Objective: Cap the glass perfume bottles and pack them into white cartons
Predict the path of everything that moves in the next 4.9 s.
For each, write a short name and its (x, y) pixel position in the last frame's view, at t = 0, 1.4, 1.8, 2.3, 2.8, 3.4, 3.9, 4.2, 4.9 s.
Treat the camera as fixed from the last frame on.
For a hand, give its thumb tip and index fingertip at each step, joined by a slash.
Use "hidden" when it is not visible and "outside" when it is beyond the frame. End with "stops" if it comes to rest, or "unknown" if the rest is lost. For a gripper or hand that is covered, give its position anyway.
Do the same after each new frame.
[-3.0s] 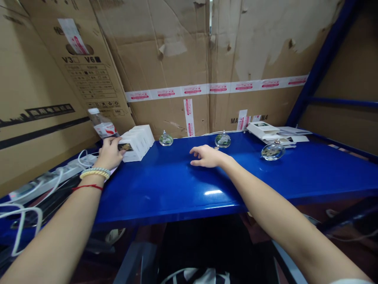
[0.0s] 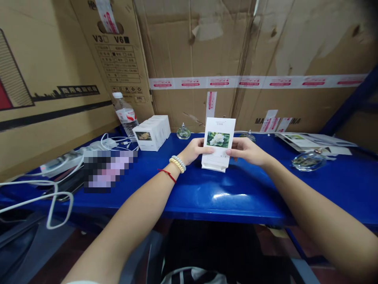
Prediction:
white carton with white flower picture: (217, 143) (220, 144) (222, 142) (219, 137) (222, 134) (221, 132) (222, 132) (221, 133) (218, 135)
left hand: (217, 151)/(218, 143) (150, 141)/(145, 140) (215, 131)/(212, 125) (213, 138)/(210, 132) (205, 141)/(200, 142) (75, 191)/(61, 182) (78, 190)/(55, 181) (80, 186)/(56, 180) (104, 174)/(85, 176)
right hand: (227, 151)/(221, 147) (224, 152)/(223, 148) (227, 148)/(228, 146) (225, 146)/(224, 143) (227, 143)/(227, 143) (227, 144)/(224, 138) (228, 144)/(224, 138) (226, 145)/(223, 138) (224, 147)/(220, 139)

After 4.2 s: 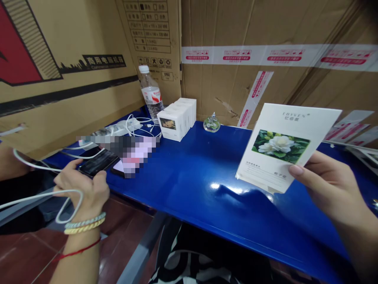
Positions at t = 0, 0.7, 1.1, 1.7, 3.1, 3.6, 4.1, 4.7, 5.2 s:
white carton with white flower picture: (282, 147) (276, 149) (276, 149) (275, 145) (276, 140) (276, 141) (279, 140) (286, 141) (289, 141)
black smartphone: (99, 163) (104, 153) (104, 153) (104, 153) (104, 153) (104, 153) (104, 153) (104, 153) (104, 160)
left hand: (105, 169)/(85, 159) (126, 161)/(109, 158) (129, 162)/(117, 155) (230, 168)/(220, 156) (267, 141)/(252, 150) (266, 143)/(253, 152) (268, 143)/(256, 150) (117, 174)/(119, 164) (99, 172)/(99, 160)
right hand: (287, 168)/(281, 153) (280, 168)/(274, 153) (280, 169)/(274, 156) (281, 162)/(275, 154) unknown

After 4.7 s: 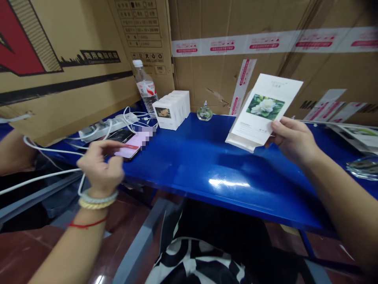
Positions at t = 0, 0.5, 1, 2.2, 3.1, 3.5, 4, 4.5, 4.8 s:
black smartphone: (118, 138) (105, 150) (106, 148) (103, 152) (104, 149) (105, 149) stops
left hand: (118, 153)/(119, 144) (101, 160)/(100, 149) (101, 159)/(99, 146) (104, 156)/(101, 149) (104, 155)/(98, 145) unknown

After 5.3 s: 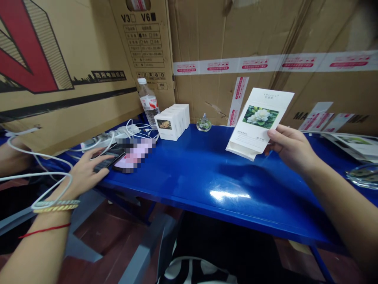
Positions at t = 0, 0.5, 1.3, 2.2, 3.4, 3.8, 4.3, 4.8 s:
black smartphone: (109, 159) (108, 160) (107, 161) (106, 161) hidden (104, 162) stops

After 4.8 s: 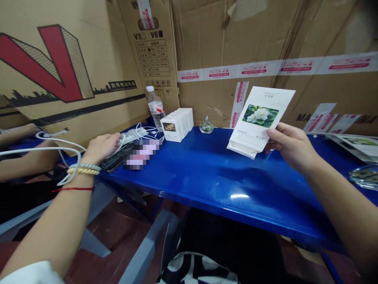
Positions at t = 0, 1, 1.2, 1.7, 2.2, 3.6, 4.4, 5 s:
white carton with white flower picture: (259, 121) (261, 122) (254, 122) (248, 121) (240, 112) (254, 129) (263, 133) (266, 129)
left hand: (123, 136)/(121, 144) (258, 121)/(248, 111) (251, 119)/(241, 112) (250, 119)/(245, 117) (241, 115)/(231, 112) (256, 125)/(238, 110) (261, 141)/(255, 124) (263, 140)/(254, 122)
right hand: (267, 131)/(263, 134) (279, 122)/(269, 126) (271, 132)/(268, 120) (265, 133)/(271, 115) outside (261, 149)/(255, 125) (277, 151)/(268, 124) (278, 147)/(280, 126)

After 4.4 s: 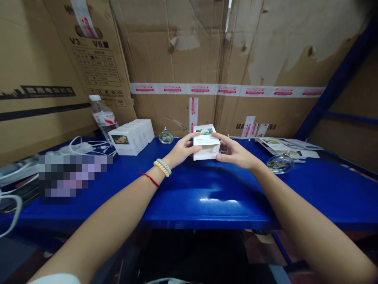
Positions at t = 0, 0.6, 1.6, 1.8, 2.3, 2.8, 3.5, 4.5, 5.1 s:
white carton with white flower picture: (206, 141) (206, 137) (203, 131) (203, 132) (202, 131) (203, 130) (208, 135) (213, 146) (211, 148)
left hand: (203, 148)/(200, 134) (204, 147)/(199, 132) (204, 143)/(197, 133) (204, 142)/(197, 133) (205, 141)/(197, 130) (206, 145)/(198, 131) (207, 160)/(204, 138) (205, 169)/(202, 138) (198, 156)/(199, 141)
right hand: (214, 155)/(210, 133) (214, 152)/(216, 135) (217, 142)/(225, 140) (217, 142)/(225, 141) (218, 143)/(225, 141) (217, 145)/(224, 144) (213, 158)/(219, 126) (219, 157)/(211, 146) (214, 155)/(209, 146)

